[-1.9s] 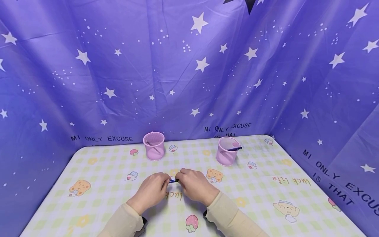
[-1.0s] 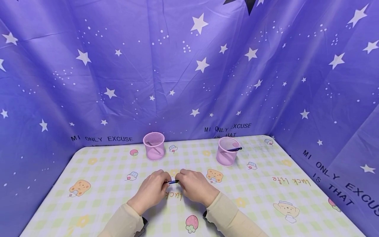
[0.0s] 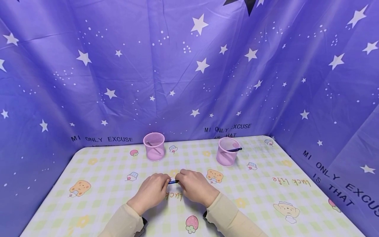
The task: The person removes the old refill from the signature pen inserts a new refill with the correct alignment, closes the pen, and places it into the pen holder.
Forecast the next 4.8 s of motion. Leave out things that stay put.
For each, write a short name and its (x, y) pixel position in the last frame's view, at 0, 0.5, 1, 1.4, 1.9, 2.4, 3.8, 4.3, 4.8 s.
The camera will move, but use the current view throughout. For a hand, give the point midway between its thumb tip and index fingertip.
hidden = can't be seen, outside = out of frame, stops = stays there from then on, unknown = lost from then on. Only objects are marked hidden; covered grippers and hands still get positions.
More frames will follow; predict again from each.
blue signature pen: (174, 182) (173, 182) (173, 183) (173, 183) (173, 183) (173, 183) (171, 180) (169, 178) (167, 174)
left hand: (174, 183) (173, 185) (173, 185) (173, 186) (173, 186) (173, 186) (172, 183) (172, 180) (172, 174)

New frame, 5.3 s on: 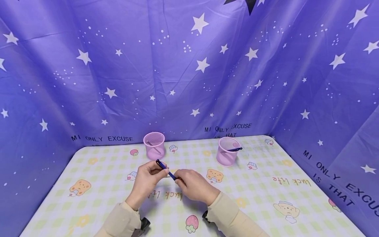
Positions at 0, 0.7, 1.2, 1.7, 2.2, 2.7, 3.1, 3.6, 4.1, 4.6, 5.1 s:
blue signature pen: (167, 171) (167, 171) (166, 171) (166, 168) (169, 163) (173, 158) (177, 154) (183, 150) (190, 146) (199, 144) (206, 143)
left hand: (172, 170) (173, 169) (171, 168) (171, 165) (174, 161) (178, 156) (183, 152) (190, 148) (197, 144) (204, 142) (212, 141)
right hand: (179, 182) (178, 182) (183, 179) (199, 177) (215, 174) (226, 169) (232, 164) (237, 159) (239, 156) (238, 154) (237, 152)

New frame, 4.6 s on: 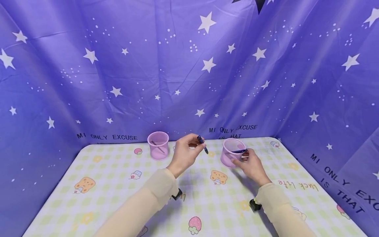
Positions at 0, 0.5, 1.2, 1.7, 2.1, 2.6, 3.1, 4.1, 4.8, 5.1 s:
blue signature pen: (203, 145) (210, 144) (219, 144) (224, 144) (227, 145) (228, 146) (231, 149) (234, 152) (236, 153) (237, 152)
left hand: (209, 143) (217, 142) (225, 142) (231, 142) (234, 143) (235, 144) (237, 147) (237, 149) (239, 152) (235, 152)

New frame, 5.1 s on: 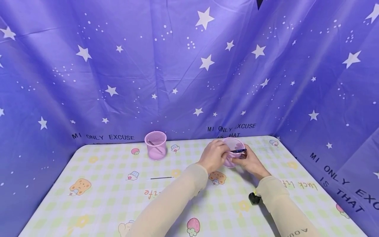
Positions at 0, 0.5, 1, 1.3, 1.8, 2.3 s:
left hand: (234, 152) (224, 154) (213, 155) (206, 155) (194, 159) (185, 162)
right hand: (240, 152) (241, 153) (243, 157) (244, 159) (242, 164) (233, 167)

